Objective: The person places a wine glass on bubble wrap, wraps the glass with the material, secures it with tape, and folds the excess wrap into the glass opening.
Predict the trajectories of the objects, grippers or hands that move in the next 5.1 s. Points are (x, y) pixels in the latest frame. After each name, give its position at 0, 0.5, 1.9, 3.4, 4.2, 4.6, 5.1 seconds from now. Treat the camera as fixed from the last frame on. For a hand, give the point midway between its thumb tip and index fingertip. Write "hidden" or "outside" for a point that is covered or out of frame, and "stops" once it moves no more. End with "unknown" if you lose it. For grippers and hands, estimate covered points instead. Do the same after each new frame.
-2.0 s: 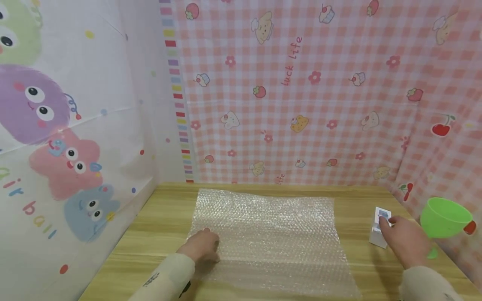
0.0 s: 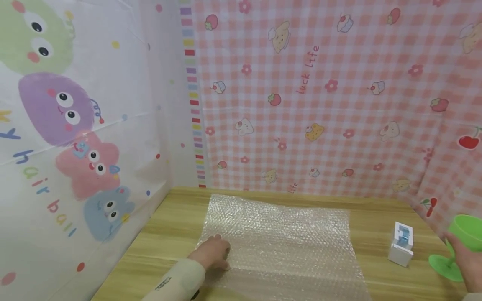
green plastic wine glass: (462, 244) (461, 244) (421, 191) (327, 189) (283, 203) (268, 206) (258, 212)
left hand: (226, 256) (226, 256) (226, 256) (232, 258) (229, 246) (224, 241) (222, 238)
right hand: (459, 226) (459, 224) (411, 174) (321, 175) (279, 187) (267, 189) (257, 194)

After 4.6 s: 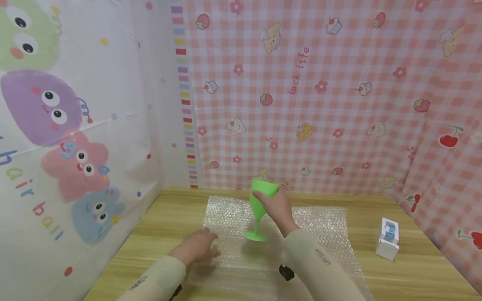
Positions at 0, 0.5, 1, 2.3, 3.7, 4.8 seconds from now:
green plastic wine glass: (261, 205) (251, 211) (243, 213) (217, 235) (218, 243) (225, 244)
left hand: (217, 241) (215, 237) (211, 235) (198, 246) (206, 238) (212, 229)
right hand: (260, 188) (249, 193) (243, 199) (221, 217) (224, 224) (233, 225)

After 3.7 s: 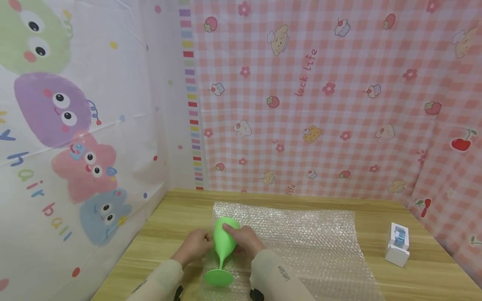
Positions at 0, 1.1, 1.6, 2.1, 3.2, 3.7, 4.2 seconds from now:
green plastic wine glass: (224, 246) (230, 246) (236, 246) (241, 247) (248, 248) stops
clear bubble wrap sheet: (284, 251) (286, 251) (288, 250) (291, 251) stops
left hand: (212, 240) (218, 231) (225, 230) (233, 229) (244, 229) (247, 230) (249, 229)
right hand: (230, 227) (239, 227) (245, 229) (252, 229) (257, 229) (251, 231) (251, 235)

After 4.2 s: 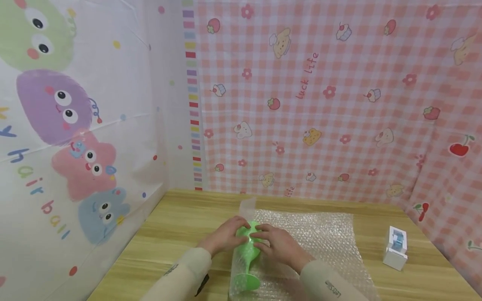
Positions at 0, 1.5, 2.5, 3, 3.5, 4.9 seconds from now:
green plastic wine glass: (249, 249) (255, 250) (257, 251) (257, 251) (258, 252) (264, 253)
left hand: (248, 230) (253, 233) (257, 235) (255, 234) (256, 234) (262, 235)
right hand: (250, 236) (258, 233) (260, 233) (261, 235) (262, 234) (269, 235)

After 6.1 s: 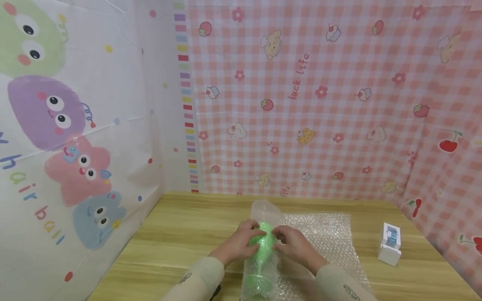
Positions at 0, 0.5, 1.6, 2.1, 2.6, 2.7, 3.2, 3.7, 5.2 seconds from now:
right hand: (269, 236) (270, 237) (271, 236) (274, 237) (278, 239) (278, 240) (277, 238) (278, 236) (282, 237)

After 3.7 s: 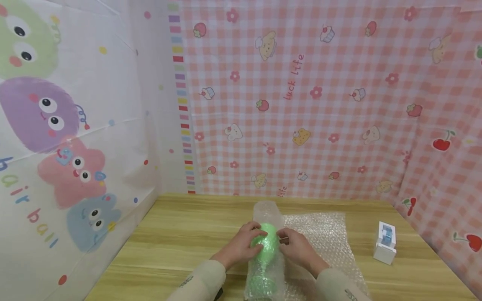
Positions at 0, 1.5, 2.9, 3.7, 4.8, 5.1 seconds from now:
right hand: (274, 236) (278, 237) (276, 241) (277, 240) (277, 244) (276, 246)

